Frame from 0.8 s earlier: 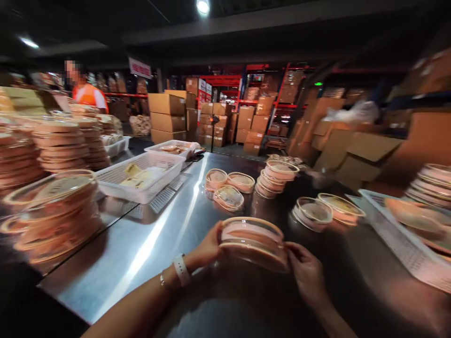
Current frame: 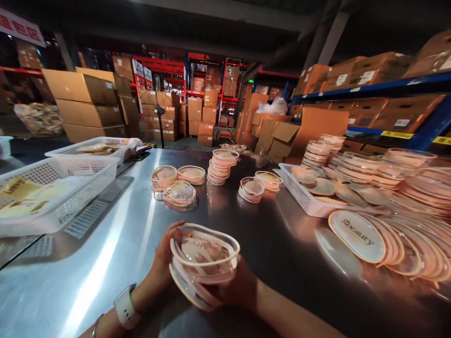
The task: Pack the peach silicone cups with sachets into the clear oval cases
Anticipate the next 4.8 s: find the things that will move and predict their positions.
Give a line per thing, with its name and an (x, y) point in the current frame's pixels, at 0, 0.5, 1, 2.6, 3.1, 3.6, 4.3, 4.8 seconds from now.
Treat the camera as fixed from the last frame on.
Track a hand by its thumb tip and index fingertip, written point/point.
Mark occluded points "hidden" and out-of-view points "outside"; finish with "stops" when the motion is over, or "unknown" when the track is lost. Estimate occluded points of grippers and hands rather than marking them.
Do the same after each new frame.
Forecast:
clear oval case with peach trim: (204, 263) (179, 233) (141, 215) stops
peach silicone cup pair: (206, 261) (203, 252) (224, 244) (188, 273) (188, 267) (186, 286) (196, 250) (216, 241)
yellow and white sachet: hidden (208, 270) (218, 219) (225, 307) (237, 206) (201, 235) (192, 231) (213, 263)
left hand: (188, 249)/(183, 232) (167, 229)/(158, 213) (195, 246)/(200, 271) (186, 234)/(209, 263) (181, 229)/(203, 253) (184, 231)/(208, 250) (193, 247)/(200, 248) (161, 219)/(162, 213)
right hand: (198, 279)/(187, 269) (224, 270)/(218, 270) (228, 230)/(227, 226) (217, 280)/(215, 284) (245, 222)/(238, 209) (212, 258)/(212, 224) (202, 272)/(206, 250) (231, 232)/(210, 239)

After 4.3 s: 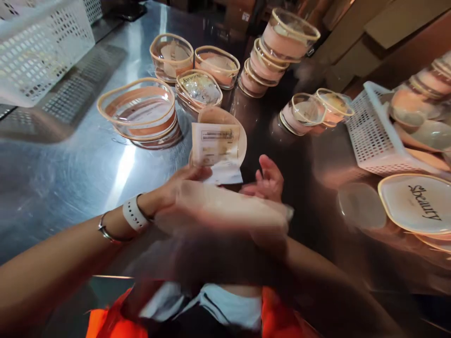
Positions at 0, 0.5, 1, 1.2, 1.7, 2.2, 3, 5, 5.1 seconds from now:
clear oval case with peach trim: (139, 111) (135, 105) (190, 134) (201, 154) (250, 220) (241, 170) hidden hidden hidden
peach silicone cup pair: (222, 178) hidden hidden hidden (274, 229) (245, 173) (272, 167) outside outside
yellow and white sachet: (216, 153) (239, 195) (227, 184) (222, 165) hidden hidden hidden hidden hidden
left hand: (216, 173)/(225, 174) (172, 125)/(173, 118) (171, 131)/(179, 138) (197, 154)/(199, 152) (209, 176)/(217, 148) (206, 180)/(213, 140) (223, 199)/(231, 160) unknown
right hand: (229, 208)/(239, 184) (280, 169)/(238, 167) (272, 181)/(254, 158) (257, 178)/(254, 170) (277, 215)/(238, 180) (276, 158)/(250, 146) (229, 180)/(216, 196) (290, 134)/(303, 117) (285, 139)/(289, 128)

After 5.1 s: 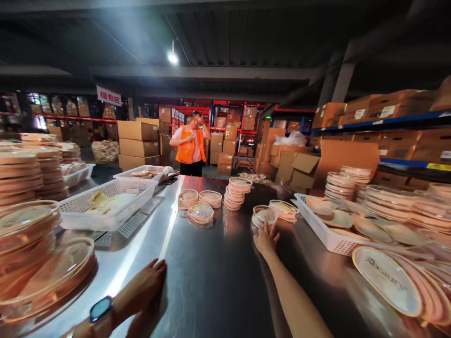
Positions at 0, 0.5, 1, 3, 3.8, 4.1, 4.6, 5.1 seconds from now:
clear oval case with peach trim: (264, 218) (263, 219) (234, 232) (217, 240) (214, 250) (185, 226) (170, 211) (170, 211)
peach silicone cup pair: (264, 218) (263, 218) (233, 231) (216, 233) (212, 248) (220, 234) (214, 247) (206, 256)
right hand: (259, 235)/(259, 227) (264, 231)/(267, 220) (242, 249)/(244, 245) (245, 241)/(239, 250) (228, 273)/(224, 274) (240, 265)/(235, 258) (231, 268)/(225, 267) (229, 266)/(233, 242)

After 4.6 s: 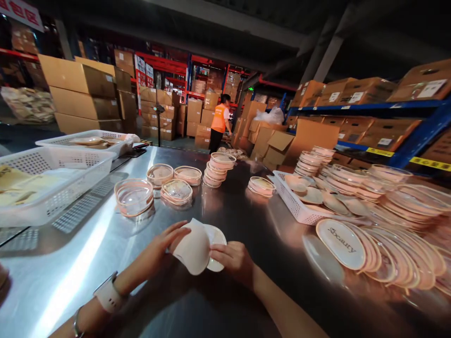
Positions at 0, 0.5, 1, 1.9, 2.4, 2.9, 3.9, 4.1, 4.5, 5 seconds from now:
clear oval case with peach trim: (134, 197) (134, 197) (134, 197) (134, 197) (134, 197) (134, 197) (130, 200) (125, 217) (165, 225) (175, 228)
peach silicone cup pair: (198, 248) (188, 272) (191, 279) (192, 285) (185, 283) (185, 282) (208, 244) (209, 244) (216, 243) (214, 237)
yellow and white sachet: (189, 230) (192, 231) (239, 215) (201, 238) (194, 233) (192, 232) (201, 273) (201, 273) (217, 268) hidden
left hand: (176, 249)/(190, 233) (191, 239)/(185, 244) (194, 248)/(190, 249) (193, 245)/(199, 255) (191, 242)/(192, 248) (188, 240)/(190, 244) (133, 213)/(128, 206) (145, 213)/(135, 208) (171, 241)/(186, 228) (176, 234)/(182, 227)
right hand: (217, 260)/(209, 257) (215, 262)/(219, 232) (246, 219)/(249, 222) (204, 269)/(196, 257) (205, 297)/(198, 304) (203, 296)/(199, 301) (226, 246)/(200, 252) (226, 247)/(199, 249) (238, 234)/(207, 240) (217, 251)/(218, 236)

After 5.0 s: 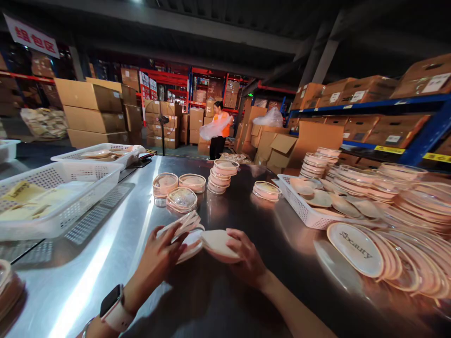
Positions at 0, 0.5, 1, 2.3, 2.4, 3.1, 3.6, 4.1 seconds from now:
clear oval case with peach trim: (181, 237) (202, 266) (201, 267) (206, 238) (204, 244) (207, 240) (209, 240) (186, 240)
peach silicone cup pair: (221, 245) (206, 260) (203, 265) (206, 231) (204, 244) (207, 237) (211, 240) (189, 242)
left hand: (182, 242)/(188, 235) (194, 274)/(204, 248) (185, 309)/(207, 257) (194, 261)/(187, 226) (188, 252)/(186, 227) (184, 249)/(193, 241) (187, 259)/(203, 233) (158, 261)/(188, 235)
right hand: (224, 260)/(224, 244) (224, 248)/(219, 247) (226, 260)/(216, 258) unknown

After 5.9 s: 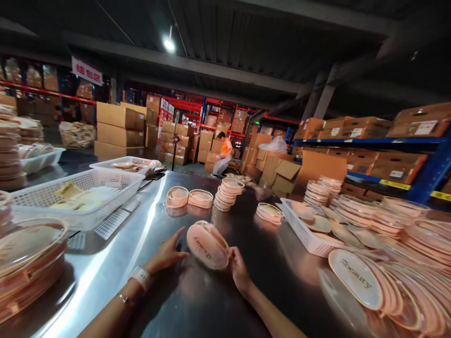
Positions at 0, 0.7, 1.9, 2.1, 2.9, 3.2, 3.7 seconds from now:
clear oval case with peach trim: (208, 245) (209, 251) (209, 236) (211, 239) (215, 243) (208, 253) (215, 247)
left hand: (190, 254)/(188, 234) (192, 255)/(198, 245) (194, 243)/(198, 242) (197, 248)/(202, 248) (216, 272)/(214, 253) (204, 263)/(200, 240) (210, 262)/(207, 253)
right hand: (225, 251)/(225, 259) (226, 261)/(225, 256) (236, 259)/(234, 243) (228, 258)/(235, 239) (228, 251)/(226, 253) (216, 269)/(211, 276) (222, 259)/(226, 272)

